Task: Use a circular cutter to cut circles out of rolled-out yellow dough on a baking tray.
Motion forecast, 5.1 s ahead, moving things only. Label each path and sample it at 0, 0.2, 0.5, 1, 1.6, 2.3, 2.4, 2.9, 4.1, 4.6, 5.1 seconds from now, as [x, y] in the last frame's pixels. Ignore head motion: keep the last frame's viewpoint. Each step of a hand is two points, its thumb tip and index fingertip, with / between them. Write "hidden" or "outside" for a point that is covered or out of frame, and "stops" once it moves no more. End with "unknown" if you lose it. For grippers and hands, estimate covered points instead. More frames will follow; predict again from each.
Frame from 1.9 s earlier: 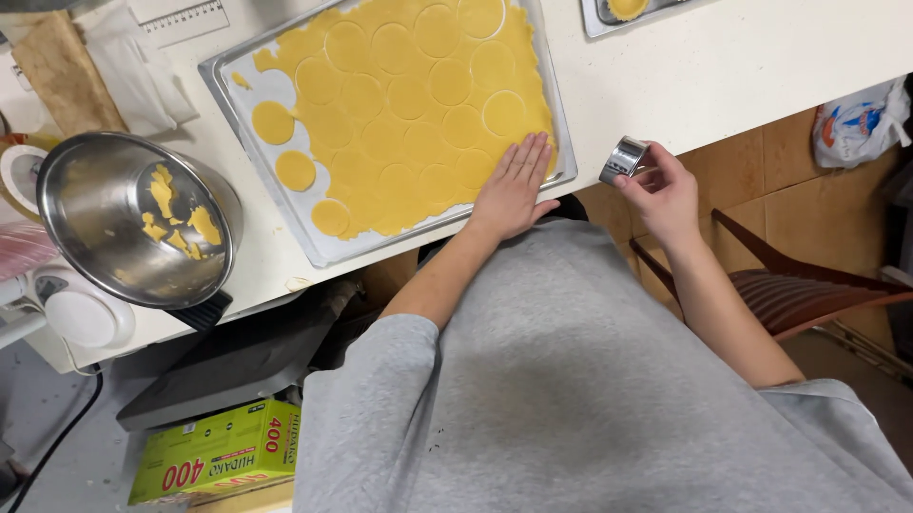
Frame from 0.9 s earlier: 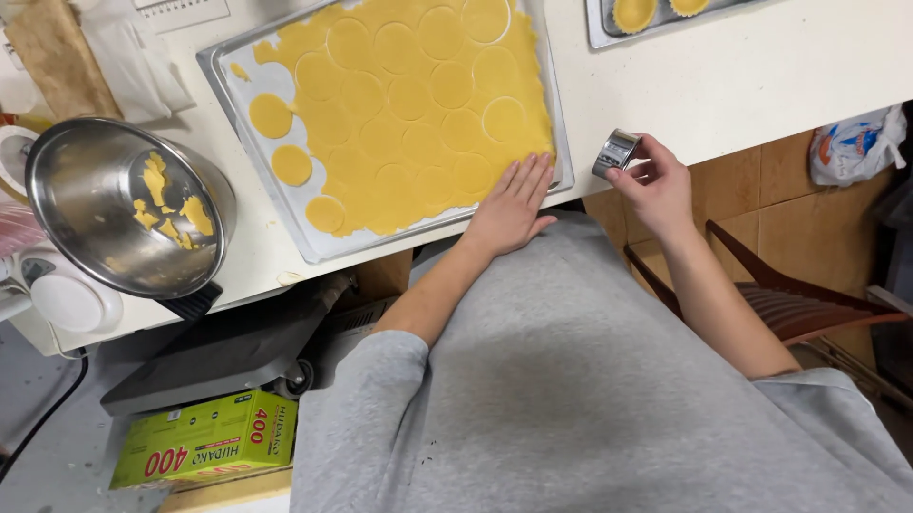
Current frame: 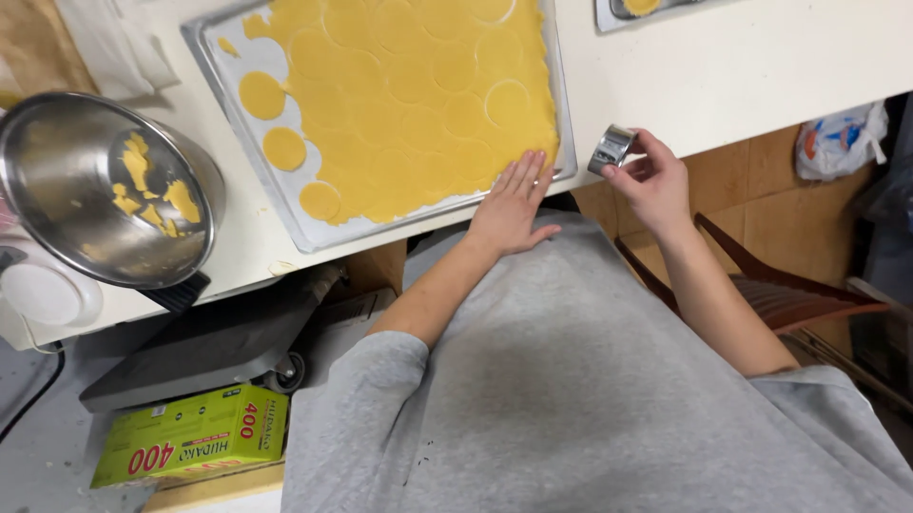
round metal cookie cutter: [612, 150] [613, 148] [613, 149] [614, 146] [566, 148] [515, 147] [516, 148] [576, 143] [599, 146] [603, 145] [576, 149]
left hand: [557, 228]/[547, 162] [554, 223]/[555, 166] [548, 223]/[541, 159] [546, 215]/[541, 152] [544, 225]/[539, 166] [441, 183]/[439, 168] [442, 181]/[440, 166] [520, 193]/[531, 154] [531, 202]/[541, 169] [528, 196]/[536, 176] [535, 190]/[533, 179]
right hand: [606, 169]/[626, 130] [607, 167]/[625, 130] [608, 169]/[626, 133] [607, 166]/[626, 130] [558, 175]/[582, 112] [519, 179]/[518, 121] [520, 180]/[519, 122] [565, 170]/[593, 113] [586, 171]/[617, 119] [592, 172]/[620, 118] [574, 177]/[588, 118]

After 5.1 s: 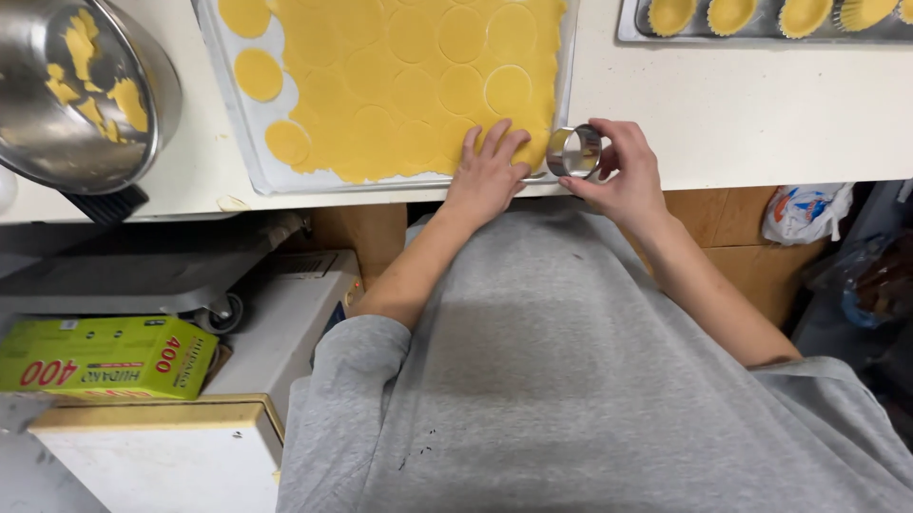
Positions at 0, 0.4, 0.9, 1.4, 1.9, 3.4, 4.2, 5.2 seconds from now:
round metal cookie cutter: [573, 151] [580, 143] [575, 146] [572, 146] [571, 144] [569, 147] [542, 146] [505, 133]
left hand: [523, 186]/[524, 174] [512, 175]/[509, 169] [497, 164]/[500, 149] [498, 173]/[505, 142] [500, 177]/[501, 142] [501, 185]/[511, 142] [494, 174]/[498, 125] [468, 128]/[465, 119]
right hand: [565, 180]/[593, 122] [566, 175]/[596, 117] [558, 175]/[596, 122] [557, 174]/[594, 121] [557, 176]/[592, 120] [554, 177]/[588, 122] [530, 175]/[558, 114] [526, 179]/[545, 104]

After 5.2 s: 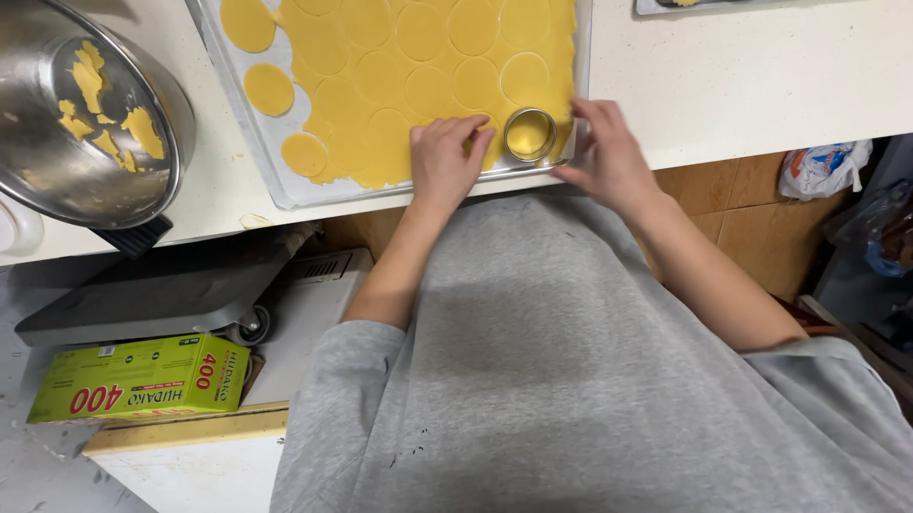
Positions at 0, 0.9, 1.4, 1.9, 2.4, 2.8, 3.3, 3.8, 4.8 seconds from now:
round metal cookie cutter: [529, 134] [568, 120] [613, 134] [615, 136] [614, 139] [614, 140] [609, 138] [601, 138] [606, 114]
left hand: [492, 132]/[487, 123] [486, 172]/[485, 142] [536, 179]/[543, 158] [525, 167]/[527, 158] [525, 154]/[529, 152] [530, 150]/[527, 145] [531, 177]/[533, 148] [529, 182]/[530, 147] [530, 184]/[531, 142]
right hand: [553, 178]/[570, 102] [556, 154]/[573, 96] [599, 156]/[634, 108] [601, 159]/[635, 111] [600, 161]/[635, 114] [599, 163]/[634, 115] [595, 163]/[627, 111] [588, 163]/[619, 110] [591, 138]/[626, 81]

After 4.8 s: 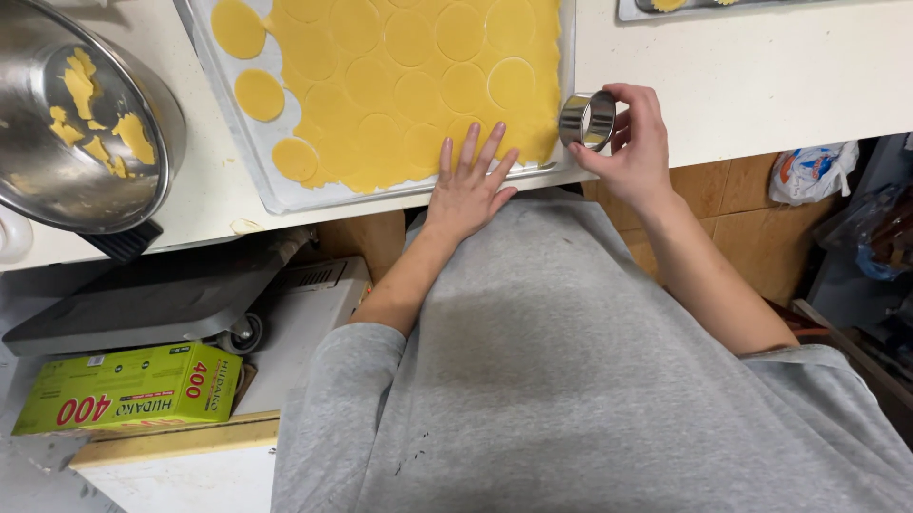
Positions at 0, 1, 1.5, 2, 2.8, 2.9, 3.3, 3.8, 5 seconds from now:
round metal cookie cutter: [586, 120] [616, 120] [605, 124] [604, 124] [605, 129] [605, 129] [606, 133] [592, 129] [521, 137]
left hand: [516, 190]/[515, 148] [540, 178]/[540, 132] [542, 180]/[541, 133] [549, 181]/[547, 126] [543, 181]/[539, 125] [543, 184]/[541, 126] [544, 183]/[541, 127] [539, 180]/[533, 125] [462, 127]/[457, 120]
right hand: [573, 143]/[605, 87] [600, 144]/[641, 93] [591, 149]/[628, 99] [591, 150]/[626, 100] [589, 153]/[626, 103] [590, 153]/[628, 103] [590, 156]/[628, 105] [578, 156]/[614, 100] [527, 175]/[543, 103]

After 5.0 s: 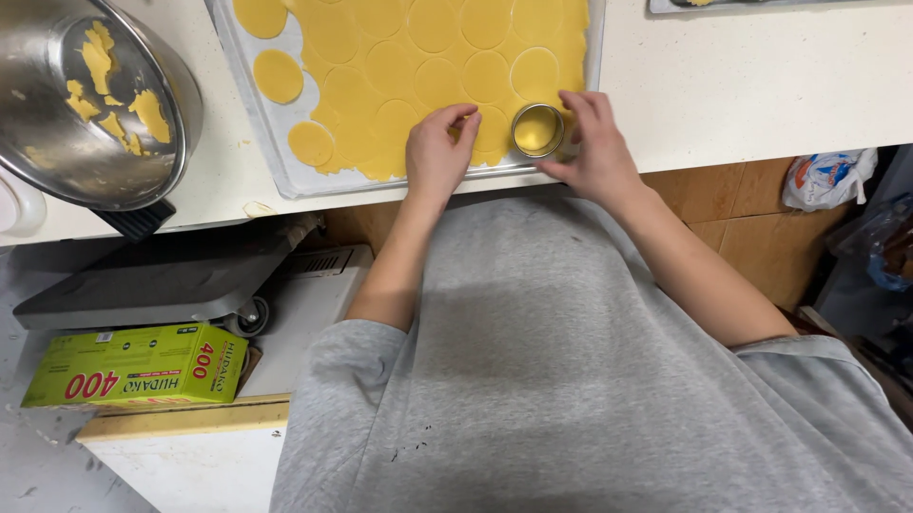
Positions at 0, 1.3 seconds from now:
left hand: [477, 117]/[472, 111] [598, 163]/[607, 67]
right hand: [541, 169]/[561, 95] [474, 131]/[491, 61]

